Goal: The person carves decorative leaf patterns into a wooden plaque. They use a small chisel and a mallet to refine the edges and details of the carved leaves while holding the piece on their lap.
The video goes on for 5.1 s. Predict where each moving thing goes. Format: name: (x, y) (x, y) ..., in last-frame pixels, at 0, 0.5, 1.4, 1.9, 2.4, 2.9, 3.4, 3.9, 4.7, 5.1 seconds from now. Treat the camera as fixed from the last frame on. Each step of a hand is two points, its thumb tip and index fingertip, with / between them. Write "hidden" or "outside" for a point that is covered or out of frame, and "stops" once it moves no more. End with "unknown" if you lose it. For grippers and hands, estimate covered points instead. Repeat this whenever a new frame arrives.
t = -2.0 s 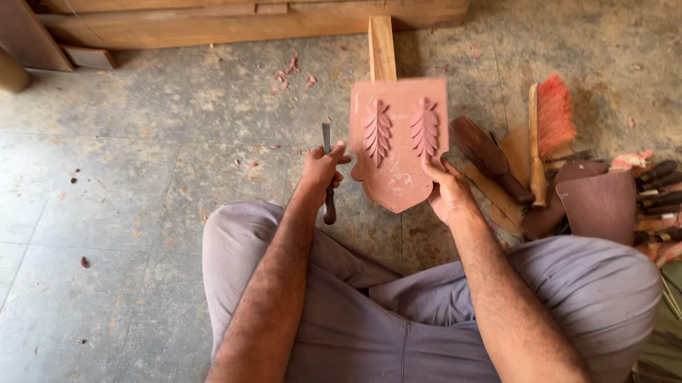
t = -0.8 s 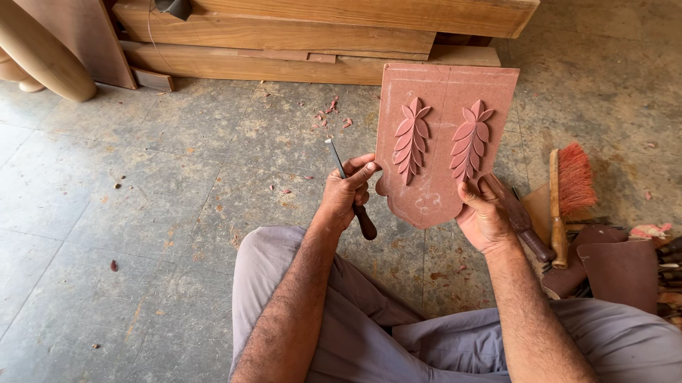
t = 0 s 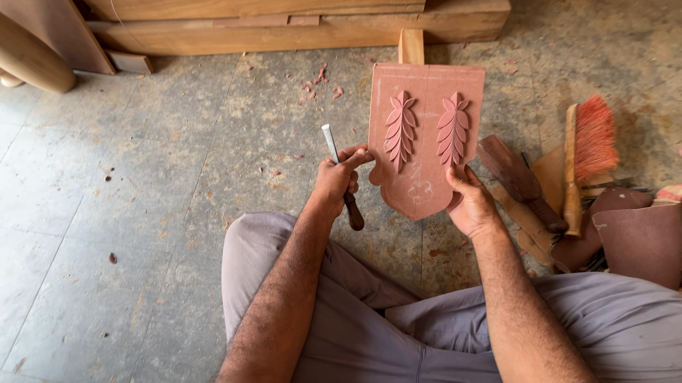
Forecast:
reddish wooden plaque with carved leaves: (424, 136) (415, 161) (426, 151) (425, 152) (426, 154) (426, 155) (414, 180) (416, 173) (413, 162) (413, 162)
small chisel with dark wooden handle: (342, 179) (348, 188) (356, 181) (357, 182) (359, 186) (359, 188) (354, 195) (357, 191) (375, 192) (373, 197)
left hand: (360, 153)/(366, 149) (366, 171)/(368, 168) (381, 166)/(380, 159) (381, 168)/(379, 160) (380, 172)/(382, 162) (379, 174)/(380, 162) (369, 185)/(373, 178) (374, 180)/(374, 175) (382, 167)/(391, 175) (385, 174)/(378, 181)
right hand: (451, 170)/(445, 152) (440, 180)/(437, 176) (447, 184)/(444, 177) (447, 182)/(443, 178) (451, 181)/(446, 177) (449, 184)/(446, 177) (438, 197)/(435, 197) (437, 195)/(447, 197) (377, 195)/(371, 193) (369, 201)/(368, 198)

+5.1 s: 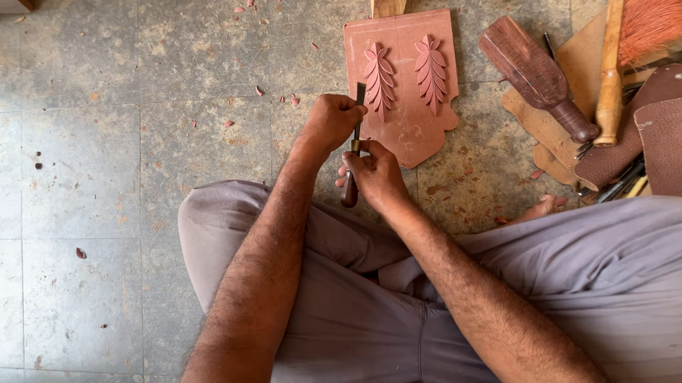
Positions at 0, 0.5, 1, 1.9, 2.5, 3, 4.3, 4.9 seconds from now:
small chisel with dark wooden handle: (355, 145) (336, 124) (337, 118) (340, 108) (340, 109) (343, 102) (346, 93) (341, 92)
left hand: (364, 110)/(358, 120) (366, 89)/(362, 98) (365, 89)/(361, 99) (367, 89)/(360, 103) (366, 89)/(360, 102) (369, 85)/(361, 101) (369, 80)/(368, 91) (362, 82)/(366, 87)
right hand: (348, 154)/(348, 147) (321, 124)/(362, 102) (329, 110)/(361, 93) (336, 90)/(349, 84) (339, 91)/(351, 85) (341, 87)/(345, 82) (345, 78)/(346, 81) (341, 72)/(345, 78)

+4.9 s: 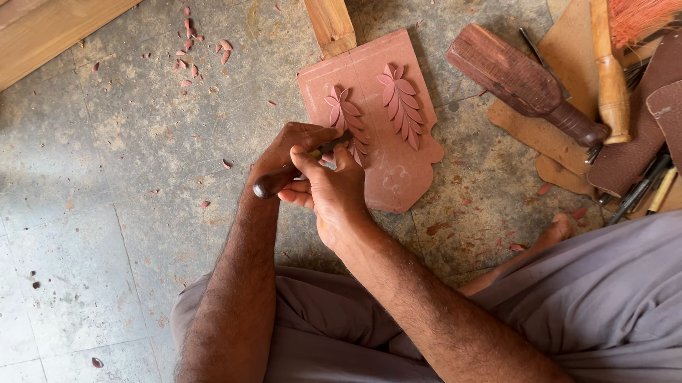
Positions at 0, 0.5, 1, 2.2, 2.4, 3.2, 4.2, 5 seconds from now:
small chisel with dark wooden handle: (309, 160) (309, 160) (307, 156) (455, 151) (460, 150) (485, 136) (477, 146) (493, 95)
left hand: (331, 139)/(338, 139) (330, 144)/(339, 135) (330, 136)/(338, 129) (380, 139)/(379, 132) (378, 155)/(379, 144) (346, 184)/(342, 173) (363, 184)/(355, 169) (360, 173)/(345, 168)
right hand: (298, 152)/(308, 148) (300, 150)/(305, 153) (299, 141)/(305, 145) (444, 155)/(468, 127) (451, 152)/(473, 125) (473, 156)/(473, 136) (457, 160)/(464, 161) (478, 109)/(484, 108)

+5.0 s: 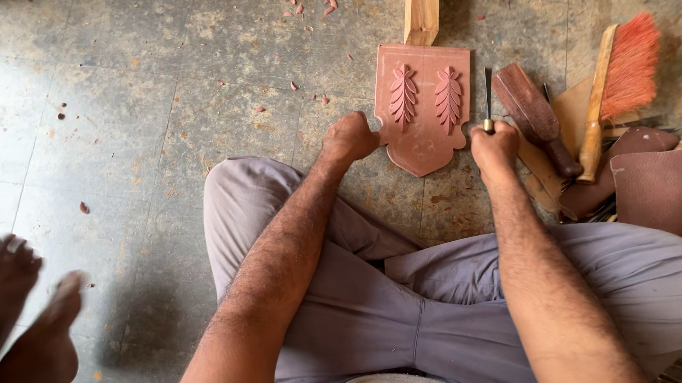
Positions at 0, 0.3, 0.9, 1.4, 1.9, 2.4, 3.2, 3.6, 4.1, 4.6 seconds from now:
small chisel with dark wooden handle: (488, 124) (470, 120) (455, 120) (453, 123) (441, 129) (436, 134) (395, 163) (386, 180) (386, 177) (451, 142)
left hand: (379, 137)/(365, 131) (377, 138)/(368, 123) (362, 148)/(357, 137) (361, 149)/(355, 140) (359, 152)/(353, 135) (357, 149)/(352, 131) (399, 168)/(391, 167) (368, 133)/(370, 139) (354, 129)/(356, 136) (355, 119)/(356, 125)
right hand: (475, 131)/(478, 132) (458, 123)/(462, 131) (442, 126)/(443, 125) (442, 128)/(443, 128) (432, 137)/(431, 135) (426, 140)/(423, 136) (394, 180)/(395, 177) (379, 194)/(387, 188) (384, 192)/(387, 190) (440, 150)/(442, 155)

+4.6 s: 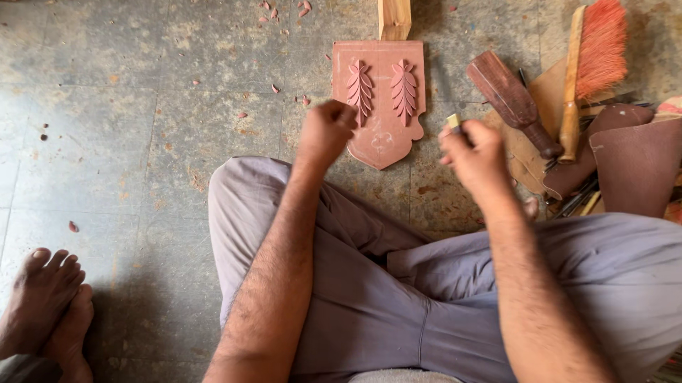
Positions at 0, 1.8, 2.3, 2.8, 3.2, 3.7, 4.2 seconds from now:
small chisel with dark wooden handle: (454, 124) (454, 104) (478, 112) (465, 115) (453, 108) (451, 121) (446, 116)
left hand: (351, 106)/(352, 112) (363, 119)/(372, 112) (186, 226)/(186, 219) (89, 274)/(92, 270) (98, 261)/(103, 260) (96, 257)/(103, 258) (187, 127)/(201, 132)
right hand: (442, 133)/(444, 139) (448, 119)/(451, 112) (462, 116)/(465, 116) (456, 131)/(459, 124) (449, 129)/(453, 117) (446, 139)/(449, 127) (444, 131)/(446, 123)

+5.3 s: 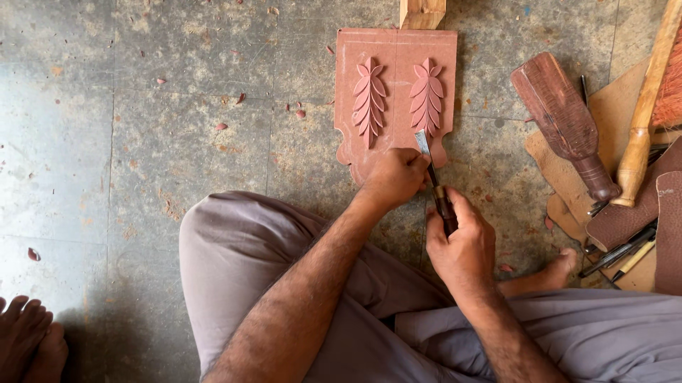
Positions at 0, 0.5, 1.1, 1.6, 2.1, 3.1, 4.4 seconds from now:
small chisel with dark wooden handle: (438, 189) (437, 189) (439, 187) (440, 180) (441, 174) (435, 185) (438, 179)
left hand: (429, 155)/(427, 173) (427, 158)/(424, 171) (429, 156)/(427, 169) (427, 148)/(428, 156) (427, 147)/(425, 165) (408, 171)/(403, 166) (425, 148)/(422, 156)
right hand: (436, 212)/(445, 188) (437, 206)/(446, 183) (437, 202)/(446, 180) (442, 195)/(446, 172) (443, 185)/(449, 166) (432, 204)/(438, 184) (442, 194)/(445, 176)

